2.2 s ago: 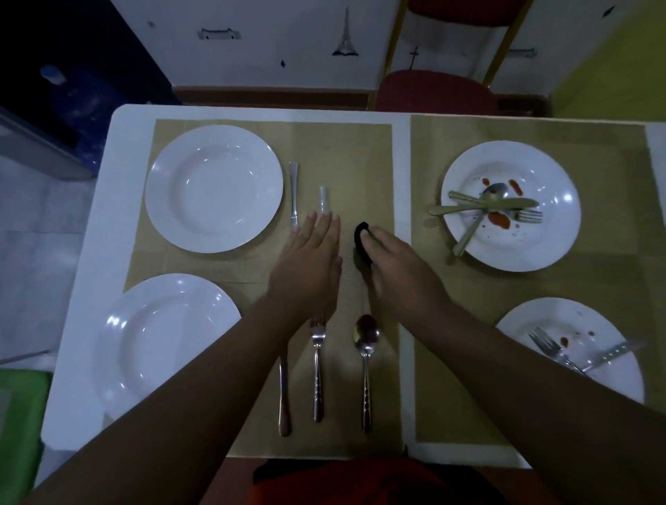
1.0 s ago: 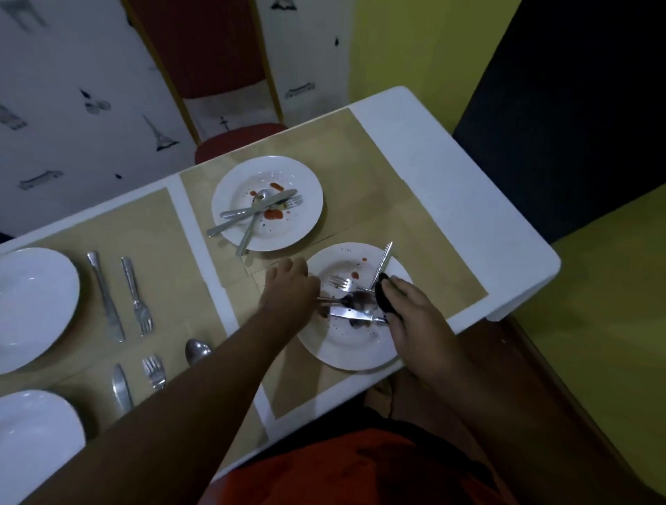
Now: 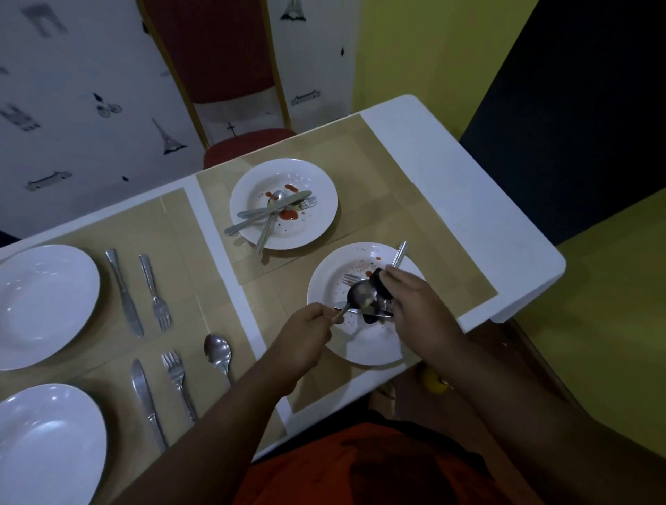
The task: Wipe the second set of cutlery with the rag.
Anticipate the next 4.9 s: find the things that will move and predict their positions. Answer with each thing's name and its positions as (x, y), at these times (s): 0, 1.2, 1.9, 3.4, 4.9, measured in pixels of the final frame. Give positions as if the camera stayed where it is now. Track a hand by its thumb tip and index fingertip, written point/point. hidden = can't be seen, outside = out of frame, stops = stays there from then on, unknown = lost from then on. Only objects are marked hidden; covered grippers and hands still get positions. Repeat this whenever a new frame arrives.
black and green rag: (381, 284) (377, 276) (367, 289) (288, 300) (202, 268)
metal spoon: (340, 312) (340, 297) (335, 309) (274, 316) (194, 276)
left hand: (328, 314)/(344, 323) (327, 298)/(345, 310) (326, 310)/(337, 325) (272, 297)/(259, 296) (199, 290)/(182, 258)
right hand: (398, 301)/(382, 271) (389, 280)/(374, 252) (386, 300)/(366, 271) (304, 302)/(274, 280) (220, 286)/(196, 259)

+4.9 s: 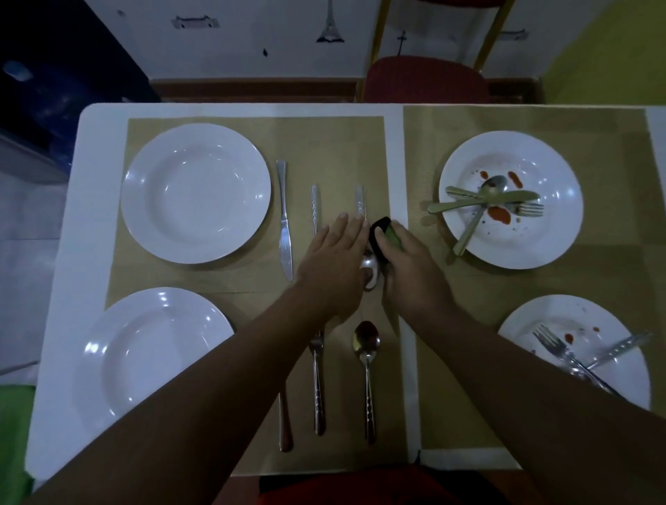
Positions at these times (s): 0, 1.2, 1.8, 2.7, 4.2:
black and green rag: (382, 238) (574, 371) (664, 402) outside outside
metal table knife: outside outside outside outside (608, 453)
left hand: (372, 264)/(366, 216) (552, 402)/(520, 341) (627, 445)/(585, 426) (645, 466)/(654, 485) (564, 430)/(578, 440)
right hand: (391, 268)/(381, 225) (582, 390)/(576, 349) outside/(660, 375) outside outside

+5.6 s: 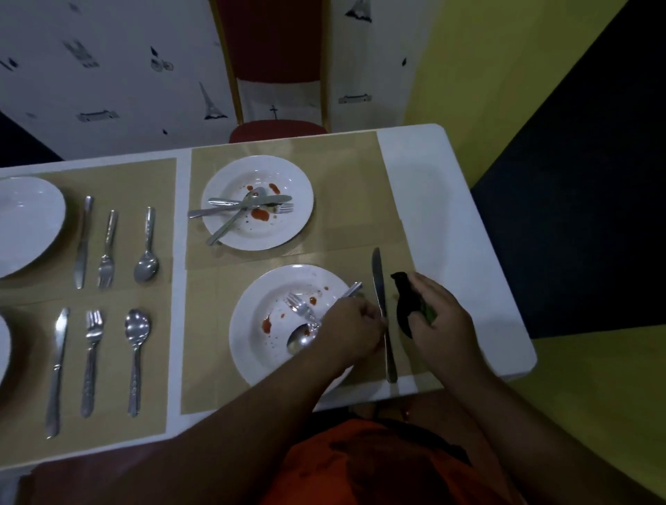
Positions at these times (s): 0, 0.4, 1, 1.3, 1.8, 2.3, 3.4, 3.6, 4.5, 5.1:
black and green rag: (409, 302) (417, 309) (392, 308) (384, 310) (371, 310) (355, 287) (244, 324) (229, 325) (234, 314) (243, 318)
metal table knife: (384, 315) (400, 310) (361, 307) (361, 308) (351, 310) stops
metal fork: (314, 321) (314, 321) (314, 321) (314, 321) (314, 321) (314, 321) (212, 363) (183, 365) (207, 332) (227, 343)
left hand: (381, 318)/(385, 330) (393, 310)/(400, 319) (361, 317)/(354, 317) (364, 327)/(361, 308) (359, 331)/(345, 307) (325, 334)/(313, 324) (233, 348)/(247, 349) (209, 349)/(224, 348) (226, 348)/(232, 345) (244, 344)/(255, 349)
right hand: (416, 312)/(410, 273) (425, 313)/(410, 281) (395, 313)/(387, 281) (386, 327)/(383, 283) (385, 330)/(367, 292) (364, 299)/(351, 262) (250, 341)/(229, 298) (243, 350)/(211, 307) (260, 329)/(228, 306) (274, 328)/(236, 301)

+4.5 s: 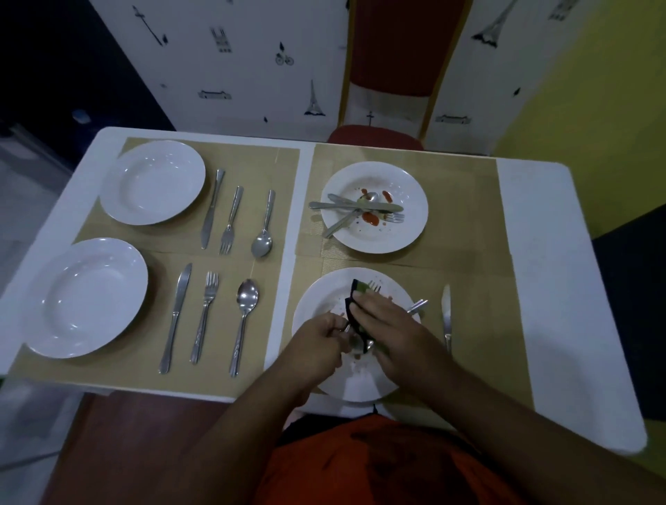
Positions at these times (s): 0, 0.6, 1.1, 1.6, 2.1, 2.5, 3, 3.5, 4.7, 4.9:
black and green rag: (359, 311) (369, 317) (467, 315) (503, 339) (492, 336) (500, 338) (483, 319) (434, 313) (355, 323) (339, 333)
metal fork: (349, 324) (360, 336) (431, 345) (480, 347) (478, 346) stops
metal spoon: (407, 312) (407, 312) (407, 312) (407, 312) (407, 312) (407, 312) (407, 312) (400, 303) (328, 352) (322, 350)
left hand: (343, 341)/(354, 340) (360, 341)/(372, 349) (426, 349)/(436, 353) (480, 350)/(480, 355) (489, 364)/(472, 320) (489, 367)/(483, 319) (442, 327)/(435, 307) (397, 301)/(389, 279) (322, 367)/(338, 358) (316, 362)/(331, 354)
right hand: (381, 332)/(354, 302) (396, 335)/(366, 300) (475, 336)/(470, 290) (512, 359)/(506, 315) (500, 360)/(494, 320) (510, 367)/(504, 324) (494, 341)/(489, 300) (445, 337)/(437, 292) (379, 342)/(361, 314) (361, 359)/(340, 327)

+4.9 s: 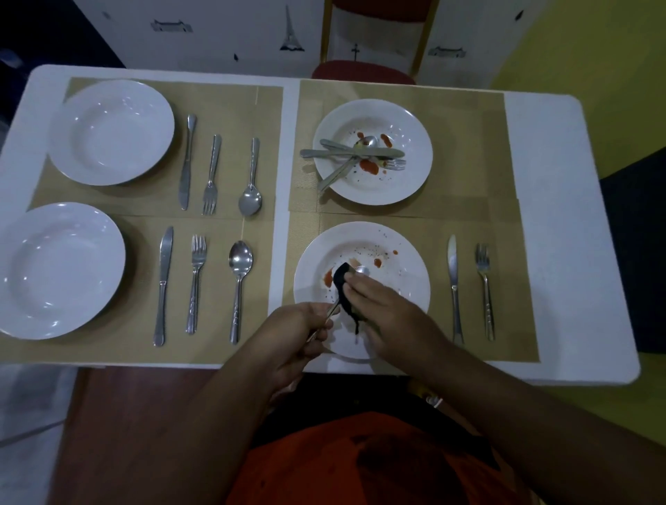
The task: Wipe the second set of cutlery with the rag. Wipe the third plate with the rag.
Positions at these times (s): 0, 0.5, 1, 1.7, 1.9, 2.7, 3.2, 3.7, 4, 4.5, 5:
black and green rag: (346, 292) (365, 269) (382, 264) (355, 287) (372, 281) (528, 281) (545, 279) (545, 284) (558, 270) (426, 268) (371, 297)
metal spoon: (331, 311) (340, 299) (343, 297) (340, 305) (343, 305) (489, 290) (520, 286) stops
left hand: (324, 323)/(339, 315) (337, 295)/(351, 295) (339, 283)/(355, 300) (333, 296)/(350, 305) (332, 302)/(342, 311) (483, 282)/(486, 293) (517, 281)/(510, 278) (529, 308)/(513, 261) (534, 300)/(514, 252) (390, 291)/(345, 254) (316, 291)/(324, 288)
right hand: (371, 317)/(347, 286) (382, 288)/(367, 245) (396, 279)/(381, 235) (374, 298)/(352, 264) (388, 291)/(370, 256) (534, 299)/(536, 256) (553, 296)/(553, 258) (552, 304)/(552, 270) (565, 288)/(567, 251) (447, 279)/(423, 253) (393, 307)/(365, 278)

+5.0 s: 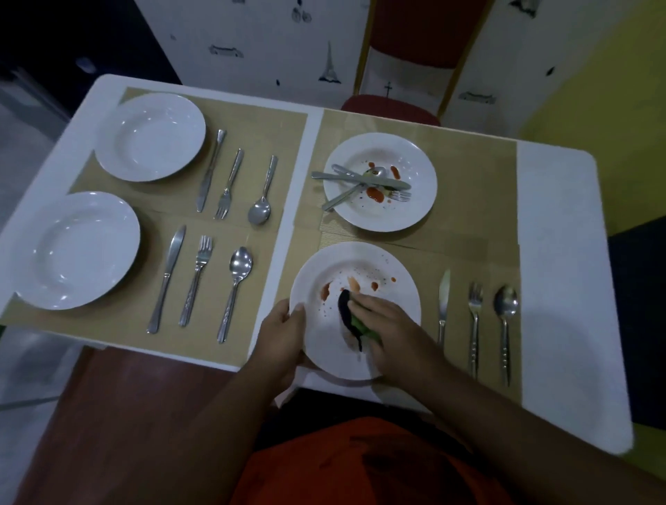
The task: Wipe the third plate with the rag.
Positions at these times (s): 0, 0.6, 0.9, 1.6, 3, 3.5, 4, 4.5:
black and green rag: (353, 318) (356, 269) (317, 301) (326, 284) (376, 270) (332, 317) (366, 211) (317, 240)
white deep plate: (355, 310) (358, 299) (354, 282) (373, 293) (351, 280) (346, 261) (365, 260) (380, 281)
left hand: (302, 304)/(310, 302) (292, 287)/(306, 278) (282, 268)/(302, 267) (296, 274)/(320, 273) (282, 276)/(304, 274) (276, 257)/(295, 252) (287, 258)/(307, 248) (299, 266)/(320, 262)
right hand: (372, 331)/(350, 298) (360, 295)/(358, 251) (337, 318)/(312, 293) (342, 307)/(323, 264) (379, 281)/(375, 265) (339, 331)/(325, 312) (368, 224)/(365, 210) (322, 252)/(316, 229)

